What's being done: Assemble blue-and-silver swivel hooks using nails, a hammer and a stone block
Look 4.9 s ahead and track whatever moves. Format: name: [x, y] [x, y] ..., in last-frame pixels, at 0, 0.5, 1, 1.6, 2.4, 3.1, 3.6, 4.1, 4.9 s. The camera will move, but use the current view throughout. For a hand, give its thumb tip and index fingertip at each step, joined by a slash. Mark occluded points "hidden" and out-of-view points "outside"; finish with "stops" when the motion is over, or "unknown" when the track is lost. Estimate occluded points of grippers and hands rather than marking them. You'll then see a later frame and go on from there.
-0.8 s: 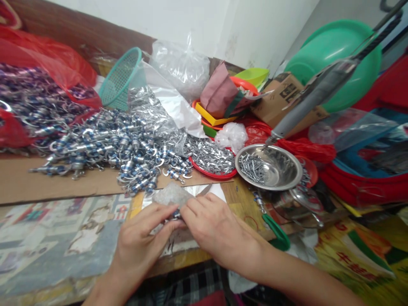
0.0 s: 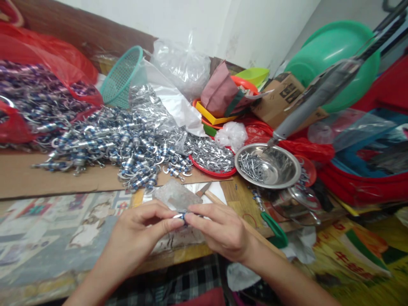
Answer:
wooden-handled hammer: [246, 224] [246, 224] [246, 224] [246, 224] [246, 224] [246, 224] [246, 224] [246, 224] [234, 206]
blue-and-silver swivel hook: [183, 218] [180, 226] [177, 222] [178, 222] [174, 217] [177, 216] [176, 216] [171, 214] [176, 216]
left hand: [180, 219]/[180, 223] [186, 235]/[182, 209] [184, 222]/[171, 196] [184, 223]/[172, 192] [179, 219]/[163, 190] stops
right hand: [199, 224]/[185, 221] [189, 231]/[183, 225] [202, 160]/[198, 159] [220, 160]/[216, 161] [179, 214]/[171, 215] [214, 200]/[213, 188] [194, 200]/[184, 201] [184, 223]/[177, 227] [229, 217]/[221, 195]

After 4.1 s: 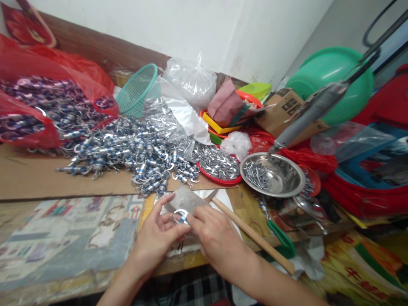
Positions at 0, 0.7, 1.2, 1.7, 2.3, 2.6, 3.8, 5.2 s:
wooden-handled hammer: [246, 229] [245, 212] [230, 223] [246, 220] stops
blue-and-silver swivel hook: [183, 218] [186, 221] [186, 221] [40, 229] stops
blue-and-silver swivel hook: hidden hidden hidden hidden [169, 191] [191, 216] [192, 218] [191, 227]
right hand: [195, 227]/[189, 231] [240, 222]/[232, 200] [228, 223]/[217, 205] [221, 176]/[219, 170] [217, 167]/[215, 165] [213, 167]/[211, 167] [195, 212]/[190, 213] [221, 173]/[212, 171]

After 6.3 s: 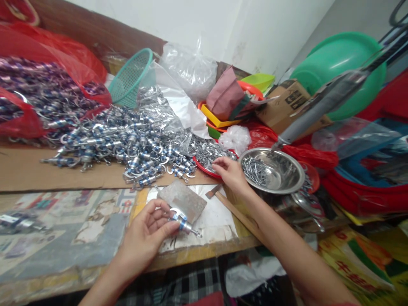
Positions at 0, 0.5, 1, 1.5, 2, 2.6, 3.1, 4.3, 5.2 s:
wooden-handled hammer: [240, 216] [240, 216] [240, 216] [236, 217] [230, 240] [234, 219] stops
left hand: [181, 221]/[169, 213] [181, 221]/[167, 211] [181, 221]/[166, 210] [182, 220]/[165, 208] [182, 221]/[164, 207] [178, 216]/[179, 220] [181, 214]/[183, 213] [179, 213]/[184, 210] [184, 222]/[176, 198]
right hand: [214, 167]/[209, 166] [183, 215]/[183, 218] [204, 194]/[199, 192] [231, 219]/[224, 201] [223, 235]/[208, 213] [210, 168]/[207, 168] [219, 164]/[215, 165] [188, 216]/[187, 203] [195, 203]/[191, 201]

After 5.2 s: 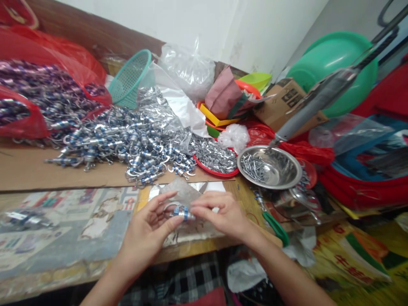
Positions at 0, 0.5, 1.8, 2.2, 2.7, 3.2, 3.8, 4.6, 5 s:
wooden-handled hammer: [251, 223] [251, 223] [251, 223] [233, 213] [234, 205] [234, 206] [237, 230] [238, 212] [238, 212]
left hand: [185, 215]/[177, 194] [185, 213]/[173, 189] [185, 213]/[172, 187] [184, 214]/[172, 188] [185, 214]/[171, 187] [184, 216]/[170, 188] [185, 216]/[170, 188] [185, 212]/[187, 214] [187, 210]/[187, 202]
right hand: [196, 198]/[192, 197] [215, 168]/[211, 164] [176, 210]/[175, 212] [212, 194]/[212, 186] [224, 203]/[219, 190] [229, 218]/[214, 198] [227, 228]/[208, 210] [210, 164]/[210, 160] [224, 161]/[220, 160]

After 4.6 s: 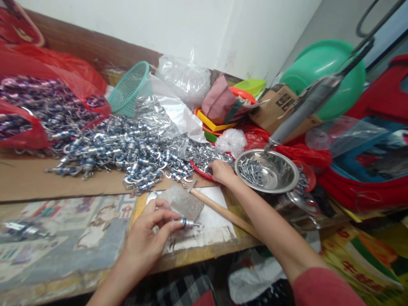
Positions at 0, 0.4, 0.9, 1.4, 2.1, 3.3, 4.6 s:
wooden-handled hammer: [229, 216] [229, 216] [229, 216] [229, 216] [229, 216] [229, 216] [227, 227]
left hand: [181, 220]/[184, 222] [183, 218]/[184, 209] [184, 219]/[182, 200] [184, 219]/[189, 215] [189, 225]/[183, 206] [181, 222]/[168, 195] [182, 221]/[170, 195]
right hand: [208, 170]/[208, 165] [221, 166]/[218, 166] [196, 218]/[181, 224] [199, 218]/[183, 224] [192, 230]/[185, 226] [185, 211]/[177, 214] [227, 230]/[207, 211]

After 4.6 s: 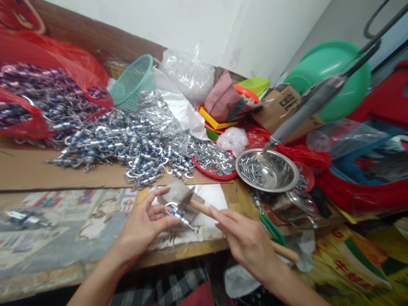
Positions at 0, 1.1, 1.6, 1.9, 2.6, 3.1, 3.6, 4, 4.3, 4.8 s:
wooden-handled hammer: [228, 223] [239, 215] stops
blue-and-silver swivel hook: [179, 215] hidden [30, 205] stops
blue-and-silver swivel hook: hidden hidden [148, 187] [177, 215] [181, 209] [178, 210] [179, 216] [179, 217] [180, 219] [180, 226]
left hand: [183, 215]/[171, 189] [99, 192]/[92, 179] [142, 188]/[141, 191] [173, 210]/[174, 214] [175, 208]/[173, 194] [172, 209]/[181, 206] [179, 211]/[180, 217] [176, 214]/[178, 221] [175, 213]/[178, 211] [179, 220]/[183, 226]
right hand: [228, 226]/[209, 206] [220, 175]/[216, 173] [211, 160]/[208, 164] [197, 176]/[193, 174] [185, 202]/[178, 181] [184, 209]/[177, 189] [194, 219]/[183, 217] [192, 219]/[179, 216] [181, 226]/[177, 220] [195, 227]/[181, 222]

